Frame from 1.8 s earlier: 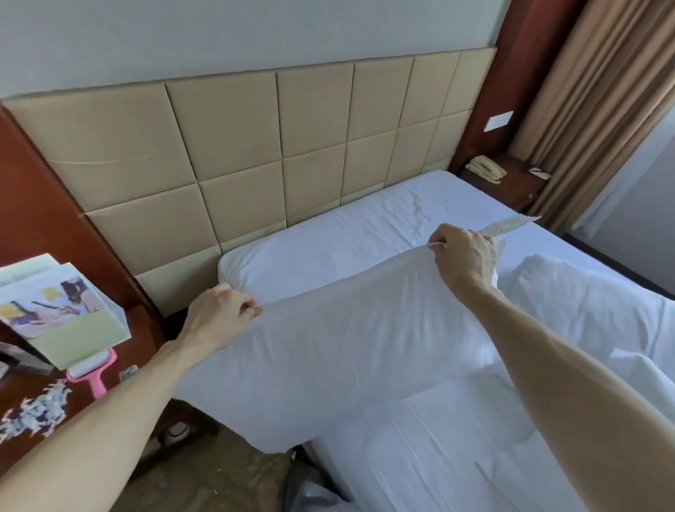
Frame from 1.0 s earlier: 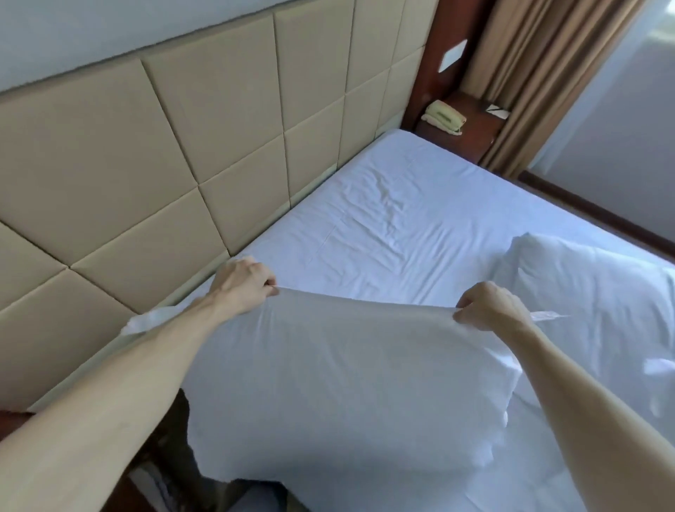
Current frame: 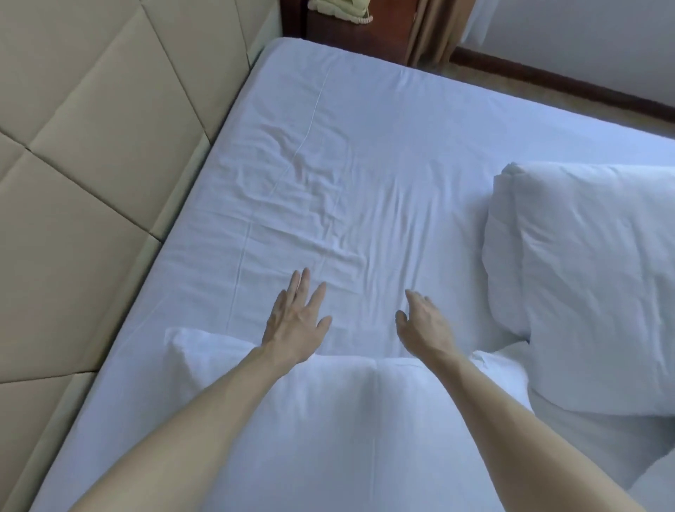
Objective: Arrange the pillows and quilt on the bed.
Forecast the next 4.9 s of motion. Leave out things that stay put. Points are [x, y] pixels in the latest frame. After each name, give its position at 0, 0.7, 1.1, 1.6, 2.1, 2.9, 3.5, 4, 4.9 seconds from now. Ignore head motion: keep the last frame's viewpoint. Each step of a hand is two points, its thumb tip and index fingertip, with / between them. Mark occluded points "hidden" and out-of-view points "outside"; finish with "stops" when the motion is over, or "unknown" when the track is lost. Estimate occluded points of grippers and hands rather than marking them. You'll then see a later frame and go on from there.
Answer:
left hand: [327, 312]/[320, 278] [310, 169]/[308, 146] [341, 224]/[348, 198] [318, 153]/[319, 132] [278, 117]/[271, 97] [287, 99]/[274, 82] [283, 84]/[277, 68] [292, 130]/[281, 109] [293, 185]/[281, 167]
right hand: [407, 312]/[412, 296] [367, 237]/[374, 217] [368, 238]/[377, 217] [321, 187]/[334, 165] [306, 129]/[311, 108] [292, 91]/[295, 74] [296, 103]/[296, 92] [294, 89]/[299, 74] [320, 163]/[328, 139]

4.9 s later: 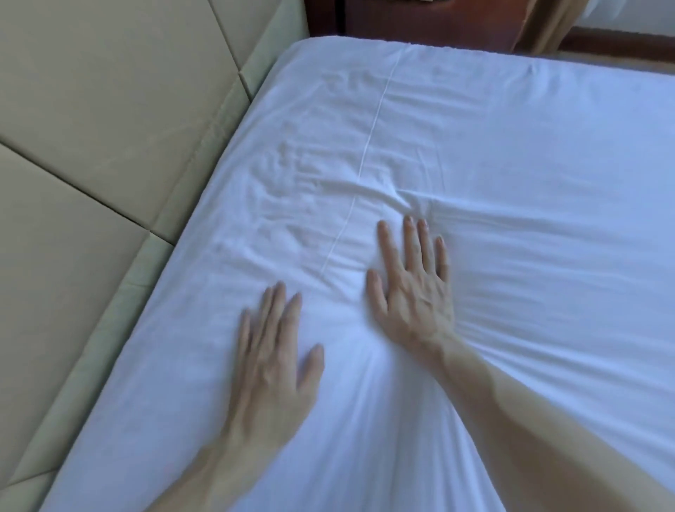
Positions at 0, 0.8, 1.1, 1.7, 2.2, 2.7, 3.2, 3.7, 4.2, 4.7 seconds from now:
left hand: [318, 350]/[294, 301] [343, 370]/[312, 315] outside outside unknown
right hand: [376, 276]/[391, 226] outside outside unknown

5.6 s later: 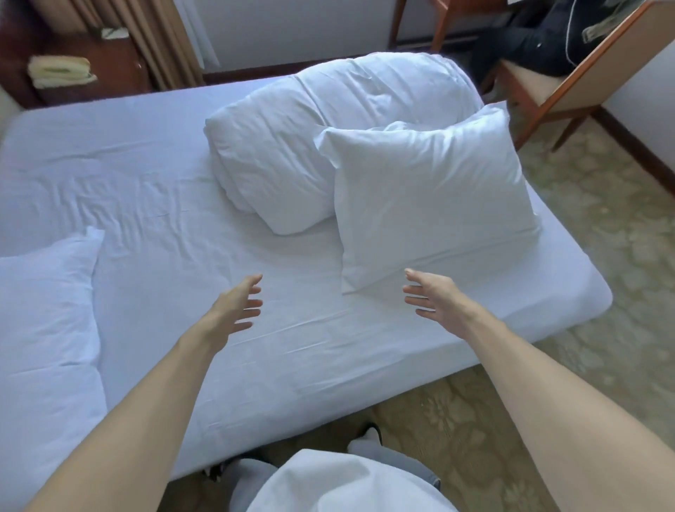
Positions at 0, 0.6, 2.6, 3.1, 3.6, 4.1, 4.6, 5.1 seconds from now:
white pillow: [427, 195] [427, 195] [416, 201] [435, 183] [426, 161] [319, 246] [177, 274] [129, 244]
left hand: [260, 277]/[266, 294] [351, 171]/[362, 195] [336, 144]/[327, 161] [338, 137]/[336, 142] [307, 153]/[312, 158] [81, 297]/[96, 294] outside outside
right hand: [403, 272]/[402, 280] [525, 202]/[515, 215] [498, 106]/[493, 115] [538, 78]/[529, 89] [540, 56]/[533, 63] [432, 74]/[421, 81] [285, 62]/[277, 71] [190, 0]/[184, 5]

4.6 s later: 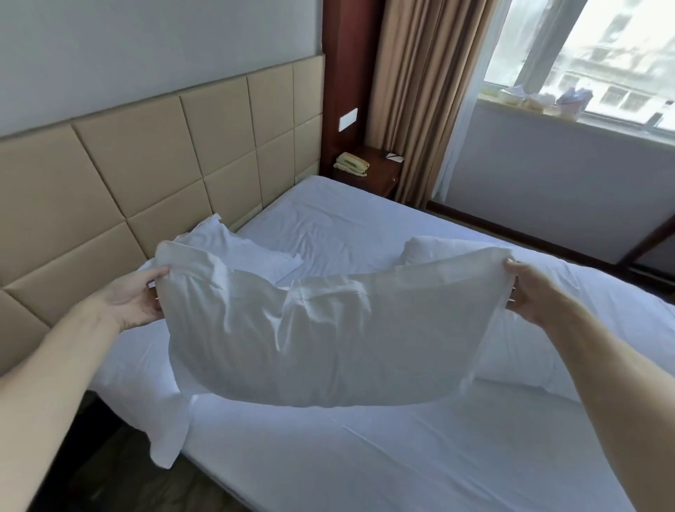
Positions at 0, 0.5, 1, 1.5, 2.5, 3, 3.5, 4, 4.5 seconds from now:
white pillow: [332, 333] [322, 295] [319, 224] [291, 208] [281, 245] [286, 243] [284, 208] [294, 214] [294, 214]
left hand: [177, 269]/[185, 271] [172, 233]/[179, 240] [206, 185]/[211, 193] [230, 186]/[227, 192] [272, 192]/[265, 197] [269, 187]/[266, 191] [254, 148]/[253, 150] [275, 181]/[273, 182] [269, 219]/[264, 222]
right hand: [503, 261]/[493, 261] [463, 198]/[457, 197] [401, 131]/[398, 141] [338, 161]/[339, 163] [304, 213]/[311, 233] [314, 228]/[314, 228] [322, 169]/[321, 170] [301, 172]/[301, 176] [316, 200]/[314, 204]

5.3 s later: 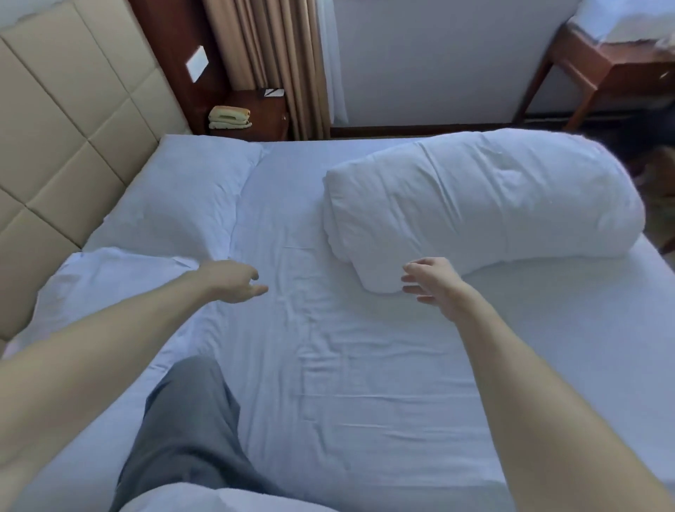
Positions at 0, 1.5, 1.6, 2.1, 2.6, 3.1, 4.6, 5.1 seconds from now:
left hand: [266, 284]/[253, 274] outside/[505, 447] outside/[595, 469] outside outside outside outside [644, 140]/[619, 156]
right hand: [404, 270]/[401, 272] outside outside outside outside outside outside [640, 109]/[626, 114]

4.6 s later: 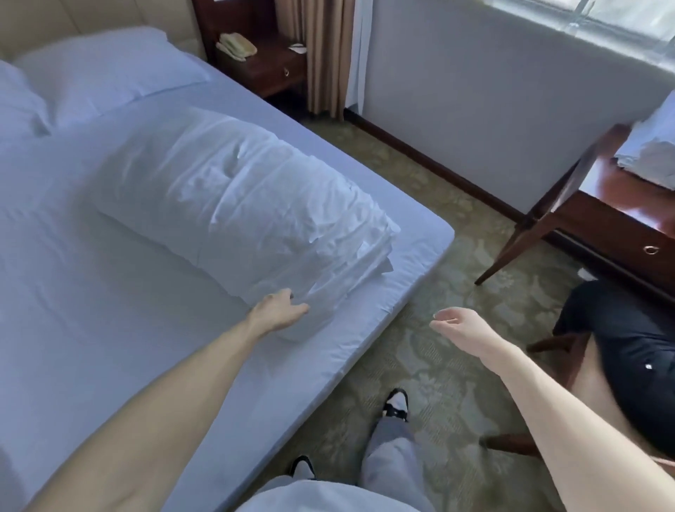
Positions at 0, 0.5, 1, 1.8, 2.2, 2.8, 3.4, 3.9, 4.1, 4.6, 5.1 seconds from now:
folded white quilt: [243, 211] [243, 211] [243, 211] [243, 211] [243, 211] [258, 211] [255, 211] [259, 207] stops
left hand: [307, 306]/[290, 293] [331, 228]/[311, 230] [329, 236]/[312, 243] [357, 230]/[331, 241] [356, 227]/[336, 238] [310, 218]/[302, 226] [284, 199]/[275, 210] [346, 191]/[336, 200] [356, 188]/[343, 195] [369, 148]/[359, 152] [369, 134]/[358, 142]
right hand: [432, 322]/[434, 317] [420, 215]/[422, 216] [385, 197]/[390, 198] [387, 189]/[383, 192] [378, 194]/[372, 197] [352, 191]/[350, 193] [312, 189]/[313, 190] [379, 179]/[372, 182] [390, 162]/[383, 164] [400, 135]/[394, 136] [381, 110]/[374, 113]

